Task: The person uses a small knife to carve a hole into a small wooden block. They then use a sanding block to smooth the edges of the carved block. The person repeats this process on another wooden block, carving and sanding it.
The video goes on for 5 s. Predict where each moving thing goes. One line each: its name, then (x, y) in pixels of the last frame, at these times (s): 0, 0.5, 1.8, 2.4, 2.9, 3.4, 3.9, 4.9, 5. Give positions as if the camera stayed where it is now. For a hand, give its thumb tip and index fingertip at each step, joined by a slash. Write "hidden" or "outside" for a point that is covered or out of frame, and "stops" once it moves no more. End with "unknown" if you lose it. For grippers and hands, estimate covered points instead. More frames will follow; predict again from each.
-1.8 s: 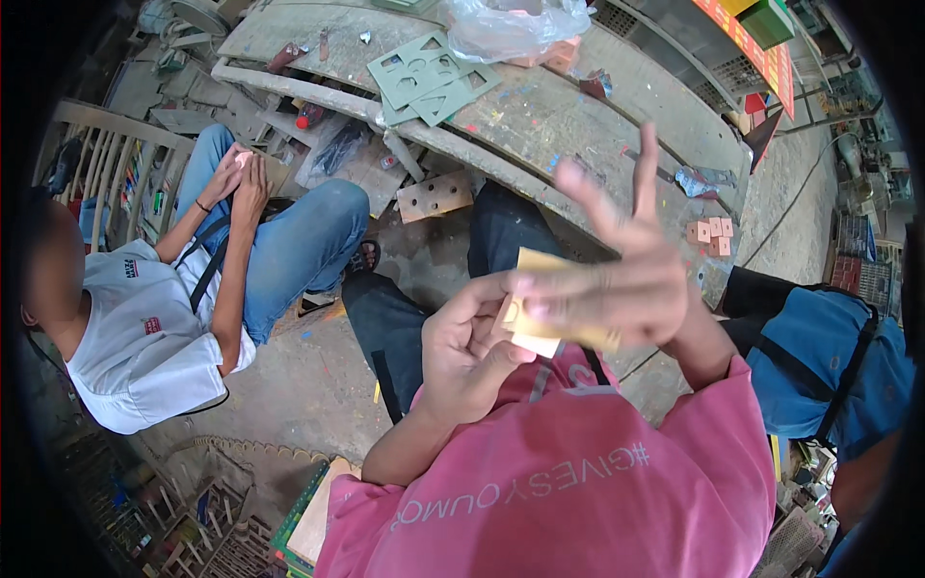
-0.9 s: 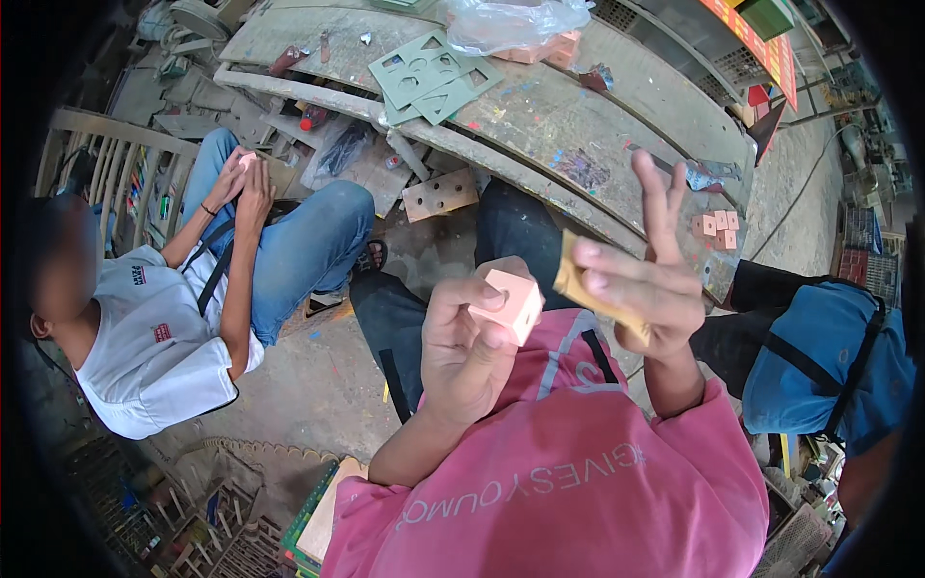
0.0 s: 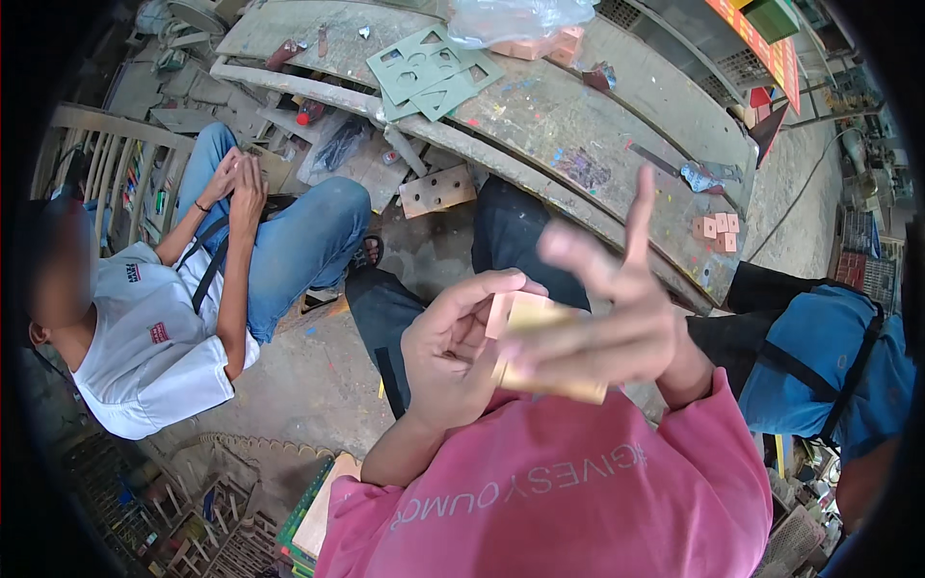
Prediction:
small wooden cube with holes: (509, 316) (513, 315) (521, 327) stops
yellow-backed dark sandpaper: (554, 348) (548, 345) (574, 305) (581, 313) (568, 304) (550, 368) (558, 369) (635, 275) (618, 305)
left hand: (522, 340)/(507, 271) (525, 340)/(515, 280) (522, 359)/(506, 283) (531, 359)/(511, 286) (527, 354)/(515, 281) (524, 353)/(516, 284) (524, 355)/(523, 286) (505, 362)/(499, 268) (509, 360)/(496, 275)
right hand: (558, 333)/(537, 327) (554, 348)/(535, 335) (565, 339)/(544, 345) (576, 326)/(565, 314) (559, 336)/(544, 327) (566, 346)/(539, 352) (573, 346)/(542, 353) (626, 274)/(600, 250) (607, 319)/(594, 295)

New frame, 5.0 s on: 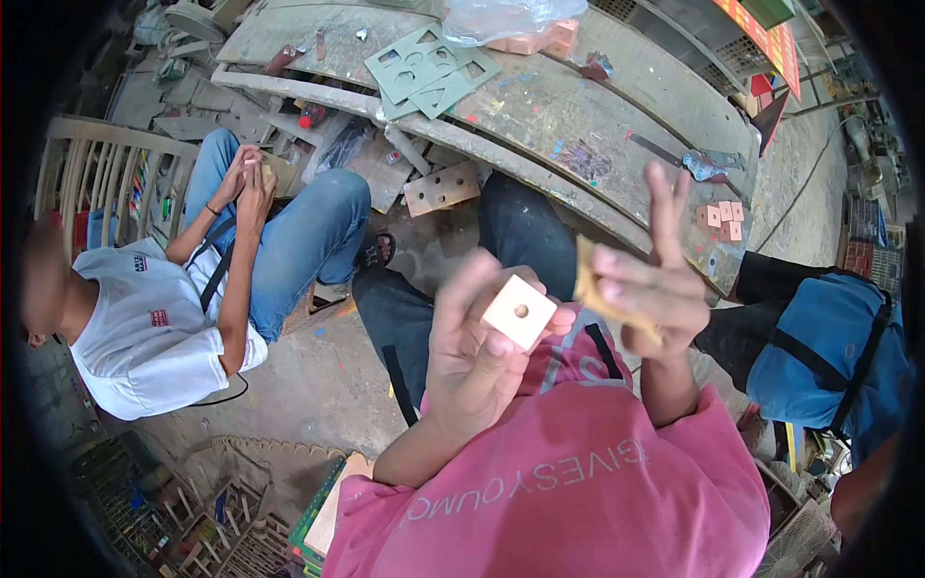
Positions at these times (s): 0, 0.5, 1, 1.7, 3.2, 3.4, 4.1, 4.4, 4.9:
yellow-backed dark sandpaper: (614, 292) (555, 343) (553, 362) (573, 322) (566, 305) (578, 308) (555, 320) (554, 339) (573, 302)
left hand: (505, 349)/(491, 265) (526, 349)/(511, 296) (513, 349)/(522, 277) (507, 347)/(528, 276) (519, 348)/(506, 267) (510, 337)/(506, 261) (504, 355)/(509, 262) (519, 333)/(517, 266) (527, 344)/(521, 268)
right hand: (604, 307)/(589, 282) (552, 342)/(540, 347) (570, 344)/(538, 340) (570, 345)/(550, 351) (562, 310)/(544, 302) (574, 314)/(539, 310) (561, 341)/(536, 319) (559, 336)/(526, 329) (566, 332)/(553, 338)

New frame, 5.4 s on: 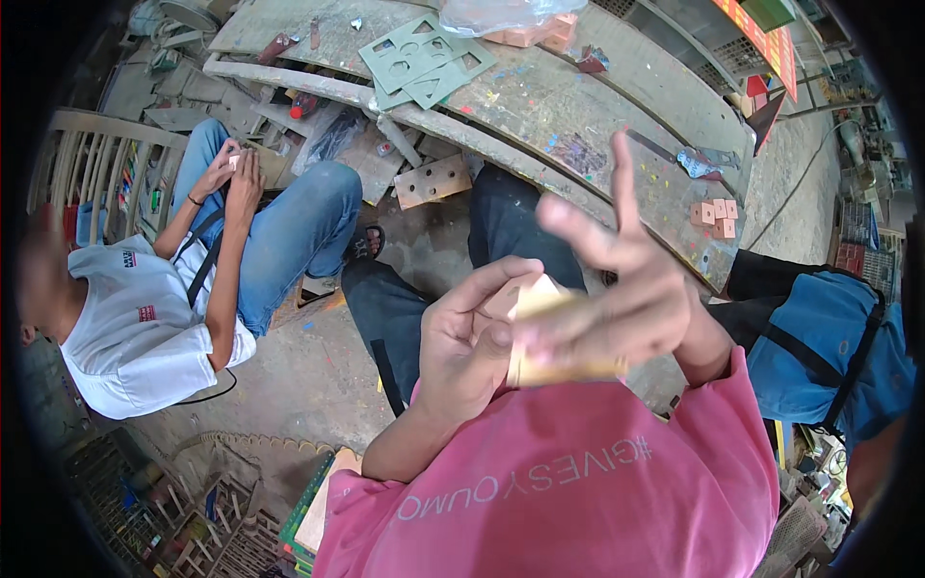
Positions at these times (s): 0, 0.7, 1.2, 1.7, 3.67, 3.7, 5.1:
small wooden cube with holes: (519, 301) (513, 311) (466, 289) (493, 283) (525, 310) (521, 311) (533, 316)
yellow-backed dark sandpaper: (564, 340) (581, 311) (569, 298) (613, 288) (578, 293) (574, 297) (586, 273)
left hand: (507, 333)/(529, 262) (523, 339)/(513, 257) (479, 337)/(464, 247) (468, 322)/(475, 250) (498, 327)/(527, 262) (496, 326)/(527, 261) (535, 349)/(510, 281)
right hand: (578, 320)/(562, 327) (593, 301)/(558, 288) (583, 301)/(546, 290) (591, 309)/(569, 293) (578, 290)/(561, 298) (574, 305)/(557, 310) (596, 286)/(561, 276)

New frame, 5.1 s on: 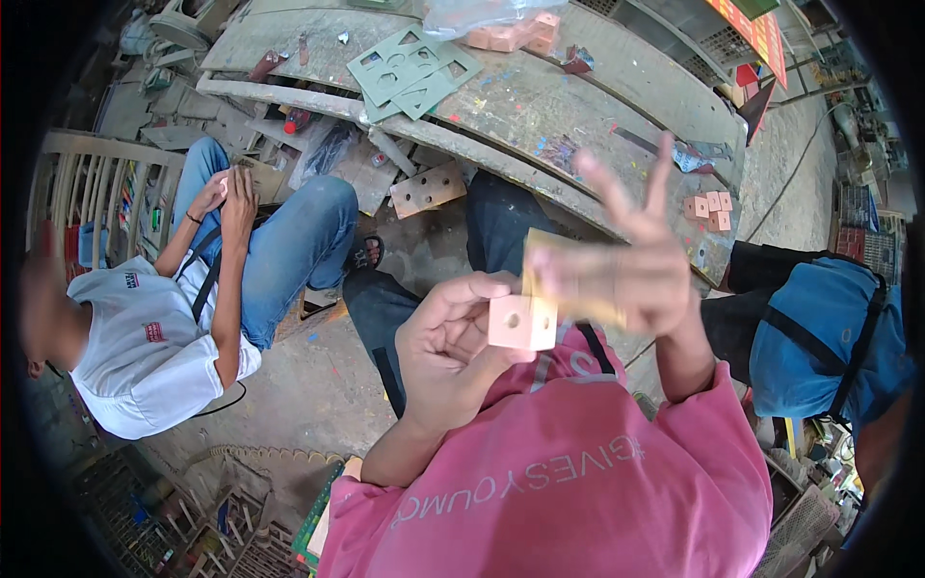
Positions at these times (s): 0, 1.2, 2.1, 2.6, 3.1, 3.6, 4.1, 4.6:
small wooden cube with holes: (522, 322) (503, 295) (519, 319) (515, 314) (549, 334) (579, 298) (712, 231) (709, 228)
yellow-backed dark sandpaper: (572, 279) (561, 291) (567, 315) (571, 325) (628, 203) (646, 311) (733, 252) (735, 245)
left hand: (525, 355)/(499, 290) (493, 319)/(492, 259) (504, 324)/(533, 273) (503, 318)/(545, 280) (516, 318)/(554, 285) (567, 299)/(570, 250) (518, 264)/(536, 252) (488, 262)/(511, 252)
right hand: (582, 291)/(548, 283) (550, 312)/(522, 287) (574, 324)/(558, 334) (574, 337)/(559, 340) (635, 212)/(603, 196) (608, 330)/(611, 275) (709, 241)/(727, 231) (713, 233)/(730, 223)

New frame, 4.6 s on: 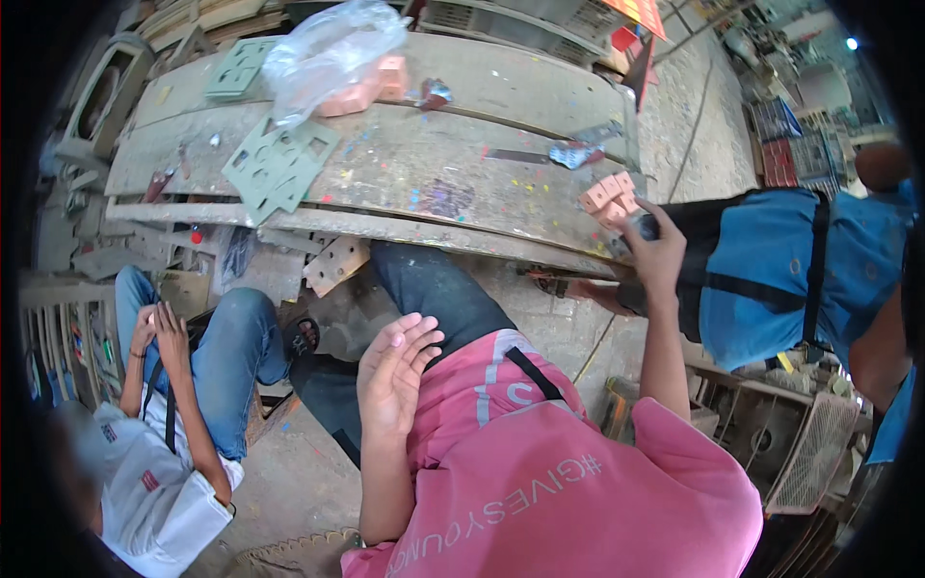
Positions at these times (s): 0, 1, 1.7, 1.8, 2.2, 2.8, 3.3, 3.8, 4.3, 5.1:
yellow-backed dark sandpaper: (643, 225) (385, 129) stops
rolled reddish-brown sandpaper: (434, 94) (438, 94) (440, 191) (432, 203) (433, 151) (383, 263) (397, 353) (418, 345) (426, 340) (442, 332)
small wooden cube with holes: hidden hidden hidden hidden (338, 64) (326, 297) (340, 371) (386, 380) (392, 406) (375, 383)
left hand: (391, 336)/(413, 316) (325, 321)/(338, 299) (350, 81)/(349, 65) (355, 85)/(348, 66) (337, 64)/(335, 54) (333, 325)/(297, 263) (378, 393)/(326, 346) (407, 383)/(365, 364) (375, 373)/(410, 396) (420, 398)/(353, 354)
right hand: (619, 217)/(635, 199) (445, 103)/(431, 84) (452, 193)/(447, 192) (436, 208)/(425, 202) (440, 159)/(414, 138) (386, 278)/(372, 260) (390, 370)/(380, 354) (408, 368)/(412, 372) (456, 401)/(419, 394) (430, 361)/(425, 346)

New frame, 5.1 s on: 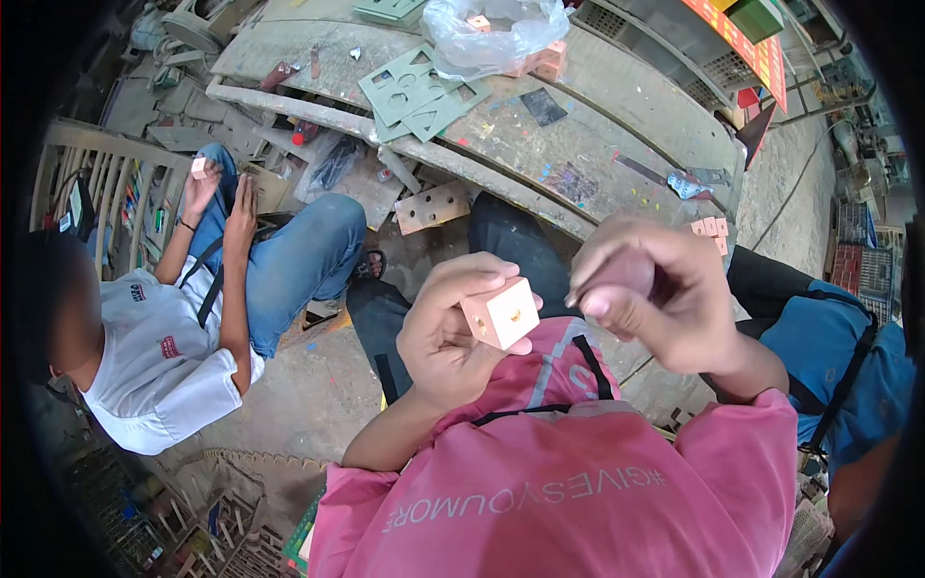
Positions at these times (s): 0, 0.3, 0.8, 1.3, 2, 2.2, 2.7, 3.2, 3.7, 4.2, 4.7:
rolled reddish-brown sandpaper: (613, 276) (553, 341) (578, 305) (591, 294) (610, 278) (608, 297) (568, 352) (583, 315) (579, 315) (574, 314) (610, 285)
small wooden cube with holes: (502, 312) (507, 329) (526, 341) (515, 337) (512, 334) (517, 331) (518, 338) (525, 358) (513, 345) (500, 309) (507, 322)
left hand: (533, 340)/(496, 278) (528, 363)/(503, 289) (525, 338)/(529, 338) (521, 320)/(535, 330) (489, 274)/(546, 336) (490, 316)/(533, 303) (528, 376)/(528, 308) (524, 347)/(522, 326) (536, 355)/(533, 323) (527, 338)/(496, 287) (535, 353)/(501, 285)
right hand: (583, 300)/(579, 288) (560, 348)/(549, 318) (545, 326)/(545, 326) (567, 347)/(567, 332) (584, 293)/(585, 294) (584, 319)/(581, 327) (568, 350)/(563, 331) (550, 338)/(550, 338) (565, 362)/(564, 353) (569, 289)/(563, 307) (593, 302)/(583, 281)

